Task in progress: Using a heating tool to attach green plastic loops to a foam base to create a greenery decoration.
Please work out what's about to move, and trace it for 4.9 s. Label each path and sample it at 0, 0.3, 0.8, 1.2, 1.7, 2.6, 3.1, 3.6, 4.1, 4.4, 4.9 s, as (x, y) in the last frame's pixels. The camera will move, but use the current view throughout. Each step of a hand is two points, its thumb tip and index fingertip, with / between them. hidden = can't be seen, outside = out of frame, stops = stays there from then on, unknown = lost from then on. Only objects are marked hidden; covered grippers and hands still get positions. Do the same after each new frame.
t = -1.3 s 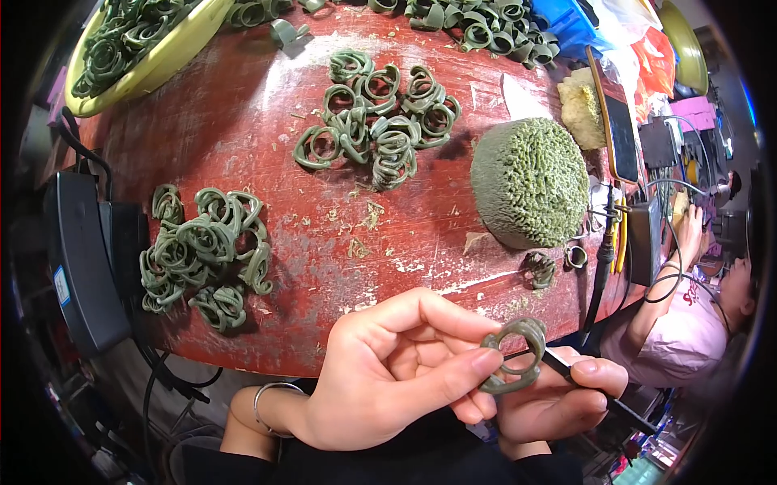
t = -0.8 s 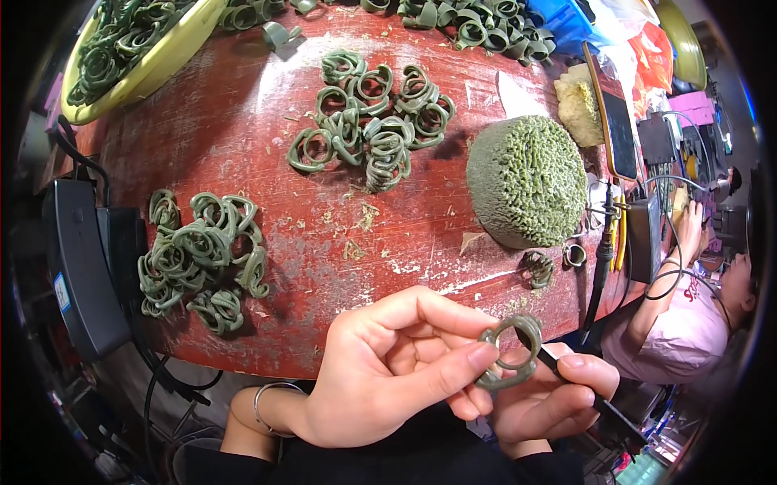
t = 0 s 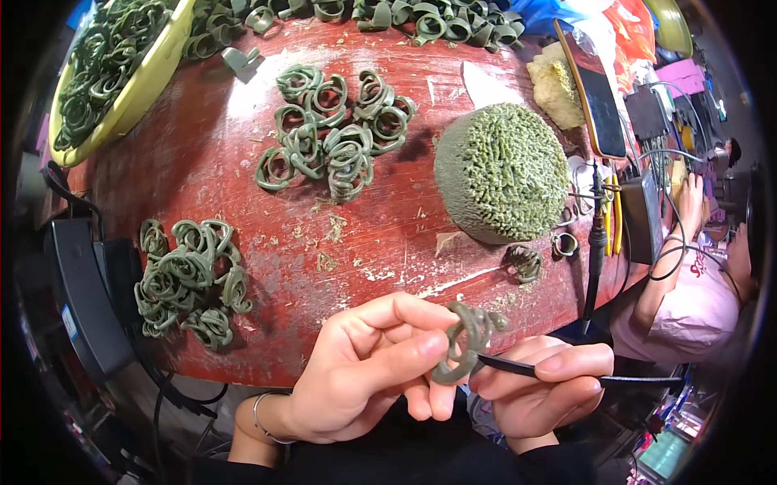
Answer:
green openwork ring: (467, 343) (499, 404) (455, 372) (453, 367) (444, 344) (411, 317) (413, 322) (416, 319) (415, 315) (416, 314) (450, 319)
flat metal scraping knife: (577, 377) (608, 363) (621, 368) (595, 293) (574, 343) (522, 365) (522, 364) (521, 363) (521, 362) (526, 361) (552, 355)
black soldering iron: (595, 249) (595, 249) (595, 249) (594, 232) (562, 283) (475, 352) (476, 353) (475, 353) (477, 352) (482, 351) (533, 324)
left hand: (440, 337)/(449, 334) (475, 383)/(479, 359) (445, 373)/(468, 360) (442, 367)/(469, 342) (439, 354)/(454, 319) (407, 330)/(413, 290) (410, 335)/(416, 294) (414, 335)/(421, 290) (413, 332)/(421, 285) (413, 329)/(422, 281) (419, 322)/(417, 291)
right hand: (560, 386)/(544, 362) (549, 359)/(513, 339) (665, 303)/(648, 263) (587, 253)/(607, 238) (543, 309)/(571, 301) (445, 383)/(493, 348) (446, 380)/(493, 348) (444, 381)/(494, 349) (446, 383)/(494, 346) (450, 383)/(496, 345) (501, 353)/(532, 331)

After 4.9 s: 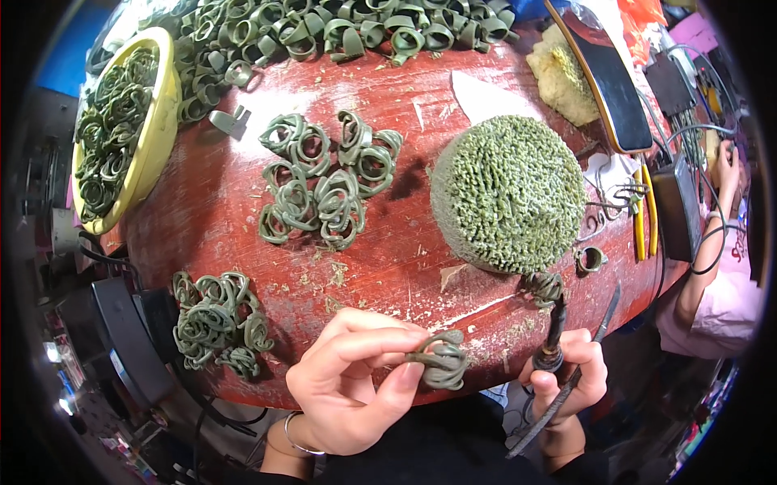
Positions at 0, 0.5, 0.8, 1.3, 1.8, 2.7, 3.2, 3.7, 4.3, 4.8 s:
green openwork ring: (442, 360) (448, 348) (447, 345) (441, 338) (433, 334) hidden hidden (435, 334) stops
flat metal scraping knife: (573, 378) (586, 368) (572, 385) (552, 390) (550, 389) stops
black soldering iron: (550, 349) (564, 330) (543, 372) (517, 381) (514, 381) stops
left hand: (411, 363)/(407, 334) (413, 356)/(418, 332) (420, 359)/(418, 349) (419, 362)/(420, 365) (425, 362)/(431, 374) unknown
right hand: (517, 377)/(553, 352) (540, 354)/(571, 339) (513, 400)/(549, 359) (482, 410)/(519, 369) stops

